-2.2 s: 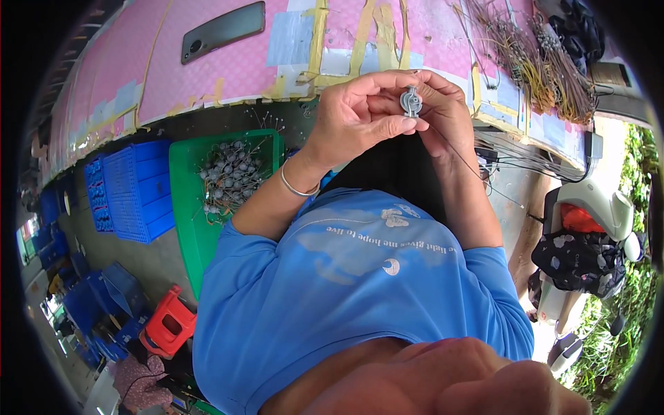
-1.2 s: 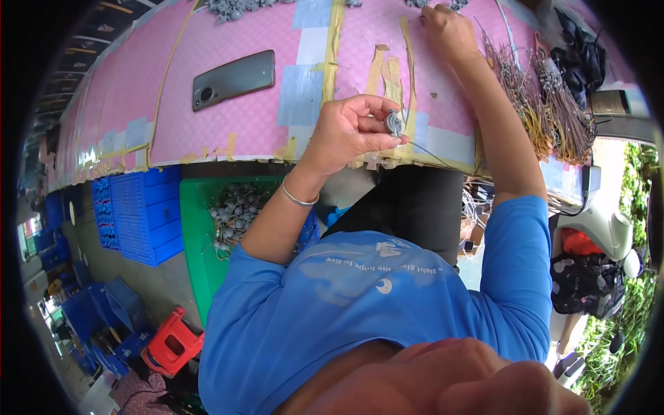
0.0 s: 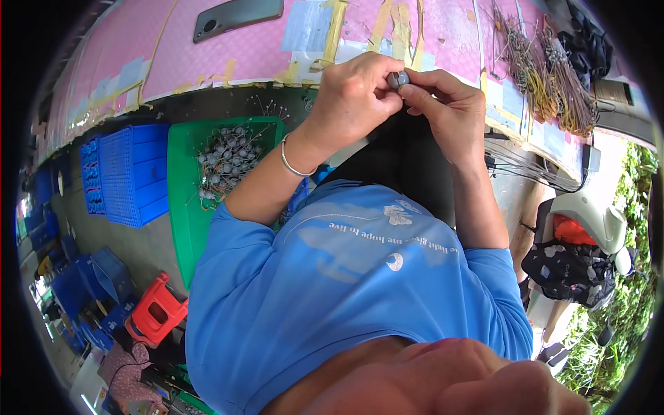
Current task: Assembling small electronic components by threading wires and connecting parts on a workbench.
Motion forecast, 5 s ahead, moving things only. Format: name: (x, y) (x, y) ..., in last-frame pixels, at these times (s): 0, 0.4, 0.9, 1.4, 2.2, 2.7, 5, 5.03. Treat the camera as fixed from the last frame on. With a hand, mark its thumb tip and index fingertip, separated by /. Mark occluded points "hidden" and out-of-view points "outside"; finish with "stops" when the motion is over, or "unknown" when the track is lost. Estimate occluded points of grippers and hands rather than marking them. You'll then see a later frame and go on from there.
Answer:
round grey plastic housing: (394, 80) (416, 89) (421, 80) (415, 104) (378, 107) hidden hidden hidden
thin brown wire: hidden hidden (442, 64) (426, 129) (374, 174) hidden hidden hidden
grey domed cap: (403, 79) (422, 88) (425, 76) (418, 103) (381, 107) hidden hidden hidden
left hand: (396, 91)/(402, 70) (406, 100)/(426, 68) (420, 93)/(421, 62) (407, 111)/(412, 89) (368, 122)/(369, 100) (226, 114)/(221, 89) (404, 96)/(417, 91) (404, 96)/(416, 90)
right hand: (408, 91)/(407, 76) (435, 84)/(420, 67) (436, 77)/(434, 55) (427, 113)/(428, 90) (410, 99)/(398, 86) (496, 77)/(504, 74) (434, 78)/(420, 76) (433, 77)/(419, 76)

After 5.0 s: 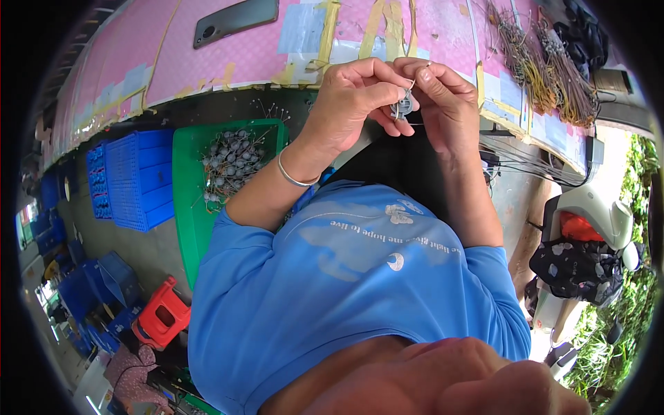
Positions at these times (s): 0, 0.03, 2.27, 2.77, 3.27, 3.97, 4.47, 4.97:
round grey plastic housing: (403, 105) (402, 104) (409, 89) (406, 92) (433, 88) (414, 94) (397, 114) (373, 102)
thin brown wire: (412, 85) (412, 85) (434, 124) hidden hidden (427, 137) (392, 158) (366, 167)
grey domed cap: hidden hidden (418, 88) (415, 90) (437, 85) (417, 92) (399, 114) (376, 101)
left hand: (399, 90)/(411, 85) (398, 90)/(410, 84) (405, 108)/(408, 73) (405, 103)/(413, 78) (423, 106)/(443, 71) (401, 105)/(402, 83) (383, 119)/(384, 98) (360, 110)/(358, 92)
right hand: (428, 71)/(413, 70) (427, 70)/(412, 70) (423, 101)/(422, 82) (422, 102)/(418, 88) (452, 80)/(429, 67) (428, 106)/(425, 83) (410, 123)/(407, 104) (404, 92)/(392, 89)

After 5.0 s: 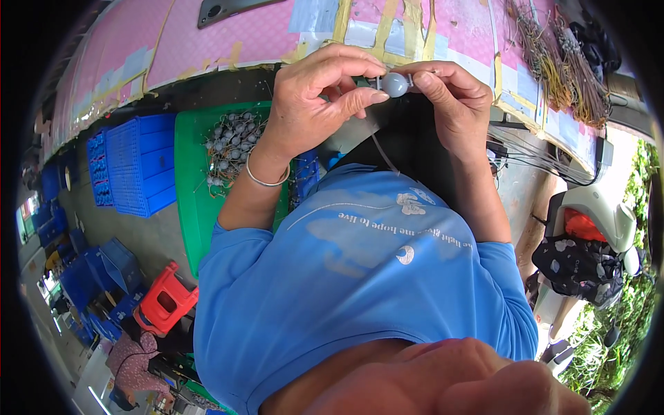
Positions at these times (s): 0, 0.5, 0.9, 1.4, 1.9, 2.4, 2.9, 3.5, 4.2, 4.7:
round grey plastic housing: hidden hidden hidden hidden (378, 4) (402, 98) (440, 90) (428, 59) (426, 73) (421, 80)
thin brown wire: hidden hidden hidden (515, 36) (509, 36) (469, 25) (495, 66) (440, 97) (418, 130) (404, 146)
left hand: (379, 93)/(378, 74) (215, 135)/(211, 114) outside outside (379, 6)/outside (404, 104)/(414, 89) (442, 93)/(448, 80) (419, 56)/(429, 47) (419, 60)/(429, 58) (413, 63)/(425, 63)
right hand: (424, 77)/(412, 74) (499, 54)/(499, 46) (509, 45)/(517, 49) (520, 44)/(516, 41) (520, 51)/(517, 42) (477, 50)/(474, 38) (509, 63)/(496, 35) (460, 94)/(454, 85) (450, 88)/(442, 78) (438, 50)/(427, 49)

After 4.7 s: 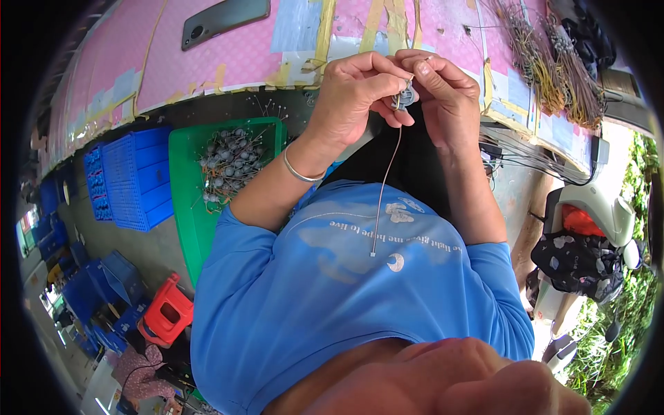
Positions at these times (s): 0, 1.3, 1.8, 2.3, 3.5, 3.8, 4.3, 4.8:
round grey plastic housing: (406, 96) (392, 54) (384, 46) (391, 71) (406, 77) (385, 80) hidden hidden
thin brown wire: (390, 166) (362, 131) (366, 134) (359, 146) (365, 153) (385, 151) hidden hidden
grey domed cap: hidden hidden (394, 18) (401, 69) (408, 76) (388, 79) hidden hidden
left hand: (397, 80)/(410, 79) (393, 71)/(392, 41) (390, 63)/(386, 33) (394, 88)/(392, 60) (400, 90)/(395, 74) (373, 98)/(365, 81) (221, 120)/(216, 99) outside
right hand: (423, 64)/(412, 63) outside (404, 23)/(402, 8) (409, 79)/(405, 62) (442, 70)/(433, 60) (416, 81)/(408, 69) (463, 27)/(466, 19) (484, 41)/(488, 36)

